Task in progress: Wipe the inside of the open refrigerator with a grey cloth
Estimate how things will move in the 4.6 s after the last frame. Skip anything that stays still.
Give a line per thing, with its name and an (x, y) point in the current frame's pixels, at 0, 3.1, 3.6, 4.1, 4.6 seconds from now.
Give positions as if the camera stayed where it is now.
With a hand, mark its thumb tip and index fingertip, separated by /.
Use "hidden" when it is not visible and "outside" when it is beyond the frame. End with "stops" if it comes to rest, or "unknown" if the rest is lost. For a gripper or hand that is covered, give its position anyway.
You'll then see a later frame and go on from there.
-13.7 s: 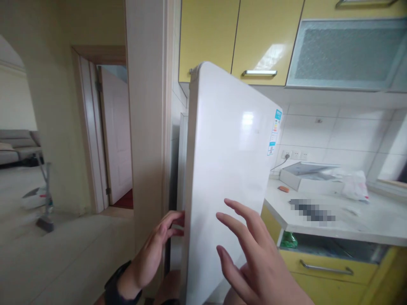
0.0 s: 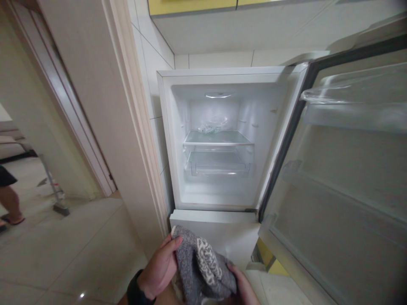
grey patterned cloth: (203, 267) (218, 266) (218, 258) (204, 255) (207, 247)
left hand: (182, 237)/(186, 233) (186, 238)/(187, 225) (194, 239)/(195, 231) (205, 250)/(206, 239) (199, 238)/(201, 238)

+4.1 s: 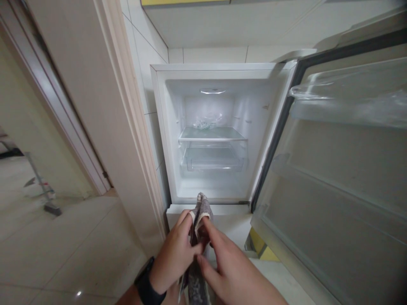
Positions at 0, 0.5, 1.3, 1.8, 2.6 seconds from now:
grey patterned cloth: (200, 241) (202, 235) (203, 241) (198, 256) (204, 248)
left hand: (200, 238)/(201, 227) (195, 227)/(196, 227) (181, 210)/(173, 206) (196, 231)/(196, 222) (195, 245)/(191, 238)
right hand: (202, 256)/(199, 221) (202, 252)/(194, 221) (212, 222)/(210, 215) (213, 234)/(207, 230) (215, 247)/(217, 238)

